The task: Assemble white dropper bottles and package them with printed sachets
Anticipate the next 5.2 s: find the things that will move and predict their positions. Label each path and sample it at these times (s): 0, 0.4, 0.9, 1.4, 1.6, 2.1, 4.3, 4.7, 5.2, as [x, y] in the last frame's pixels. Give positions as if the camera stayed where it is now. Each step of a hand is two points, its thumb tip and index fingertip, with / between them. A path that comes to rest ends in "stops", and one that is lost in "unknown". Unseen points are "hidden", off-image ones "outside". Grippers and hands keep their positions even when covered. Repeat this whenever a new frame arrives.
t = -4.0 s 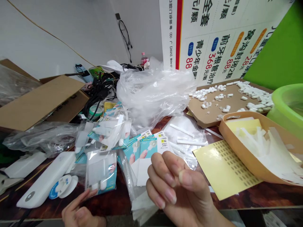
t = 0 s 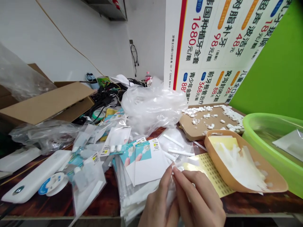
clear sachet with printed card and bottles: [172, 192] [176, 193] [181, 200] [184, 211] [186, 215] [186, 217] [177, 214] [181, 220] [181, 214]
left hand: [172, 195]/[172, 167] [176, 200]/[175, 172] [177, 198]/[180, 170] [180, 198]/[182, 170] [182, 198]/[183, 171] [187, 202]/[184, 173] [163, 185]/[170, 187] [167, 185]/[168, 185] [170, 181]/[171, 182]
right hand: [179, 183]/[174, 173] [184, 183]/[180, 176] [187, 187]/[180, 177] [188, 187]/[183, 177] [187, 183]/[183, 179] [189, 180]/[186, 179] [237, 168]/[241, 166] [182, 201]/[177, 182] [186, 187]/[181, 186]

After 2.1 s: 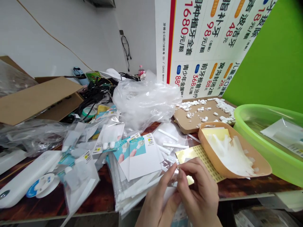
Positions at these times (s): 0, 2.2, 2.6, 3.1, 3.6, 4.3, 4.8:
clear sachet with printed card and bottles: [177, 207] [169, 205] [173, 210] [174, 205] [178, 208] [168, 222] outside
left hand: [179, 192]/[176, 165] [155, 179]/[162, 180] [159, 178]/[161, 178] [163, 174]/[164, 175] [168, 180]/[168, 180] [154, 188]/[153, 184] [144, 202]/[142, 218]
right hand: [181, 172]/[178, 171] [227, 157]/[231, 155] [174, 192]/[170, 175] [178, 179]/[174, 178] [183, 184]/[179, 177] [185, 187]/[180, 188] [184, 196]/[188, 215]

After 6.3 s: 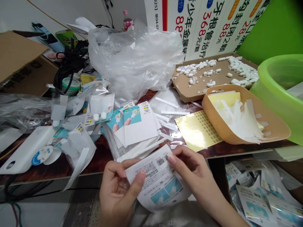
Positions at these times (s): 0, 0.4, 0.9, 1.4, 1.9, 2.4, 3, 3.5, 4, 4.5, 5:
clear sachet with printed card and bottles: [157, 180] [174, 174] [178, 167] [179, 167] [185, 169] [188, 160] [193, 168] [199, 162] [208, 160] [190, 156] [186, 150]
left hand: [145, 171]/[123, 178] [159, 178]/[139, 170] [183, 149]/[180, 157] [174, 141]/[175, 158] [185, 169]/[190, 157] [178, 161]/[172, 145] [190, 158]/[178, 146] [186, 158]/[162, 145] [201, 162]/[191, 166] [180, 151]/[177, 164] [180, 152]/[178, 161]
right hand: [167, 156]/[169, 164] [182, 149]/[183, 161] [189, 152]/[187, 163] [188, 153]/[187, 164] [194, 147]/[198, 162] [206, 138]/[205, 150] [198, 152]/[200, 163] [207, 146]/[200, 147] [216, 136]/[206, 136] [204, 144]/[217, 134] [191, 160]/[174, 146]

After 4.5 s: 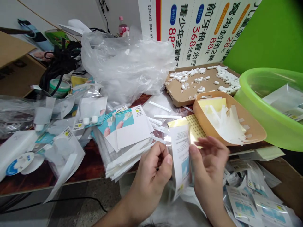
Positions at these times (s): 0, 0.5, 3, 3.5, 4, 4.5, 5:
clear sachet with printed card and bottles: [181, 159] [175, 153] hidden [290, 100] stops
clear sachet with printed card and bottles: [65, 154] [65, 154] [73, 212] [167, 163] [178, 167] [176, 165] [179, 165]
right hand: [194, 147]/[205, 138] [182, 163]/[166, 150] outside/[43, 216] unknown

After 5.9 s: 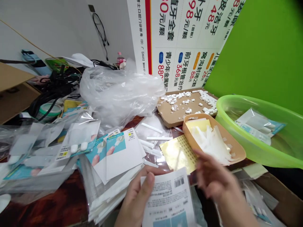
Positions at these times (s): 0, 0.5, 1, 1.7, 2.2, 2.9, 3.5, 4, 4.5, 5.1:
clear sachet with printed card and bottles: [168, 202] [165, 213] [161, 216] outside outside outside outside outside outside outside
left hand: [152, 171]/[161, 179] [158, 179]/[156, 182] [157, 186]/[153, 189] [137, 195]/[140, 196] [124, 212]/outside [138, 217]/outside [128, 217]/outside [161, 206]/[156, 201] [164, 196]/[166, 197] [160, 198]/[158, 207]
right hand: [207, 170]/[203, 153] [173, 191]/[171, 179] [169, 193]/[165, 182] [171, 193]/[167, 192] [168, 195]/[176, 216] [161, 220]/[169, 189] [167, 198]/[164, 202] [171, 203]/[174, 221] [172, 197]/[172, 212] [171, 206]/[170, 220]

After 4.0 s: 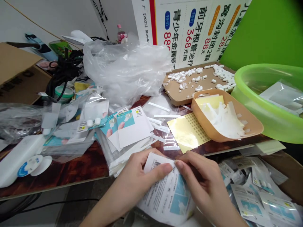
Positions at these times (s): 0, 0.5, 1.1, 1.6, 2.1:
clear sachet with printed card and bottles: [167, 190] [167, 186] [163, 187] [171, 179] [176, 155]
left hand: [167, 165]/[164, 163] [170, 159]/[172, 160] [167, 160]/[165, 167] [169, 179]/[171, 157] [168, 174]/[164, 148]
right hand: [177, 164]/[179, 177] [178, 161]/[178, 171] [177, 167]/[176, 177] [185, 158]/[187, 171] [197, 138]/[195, 148]

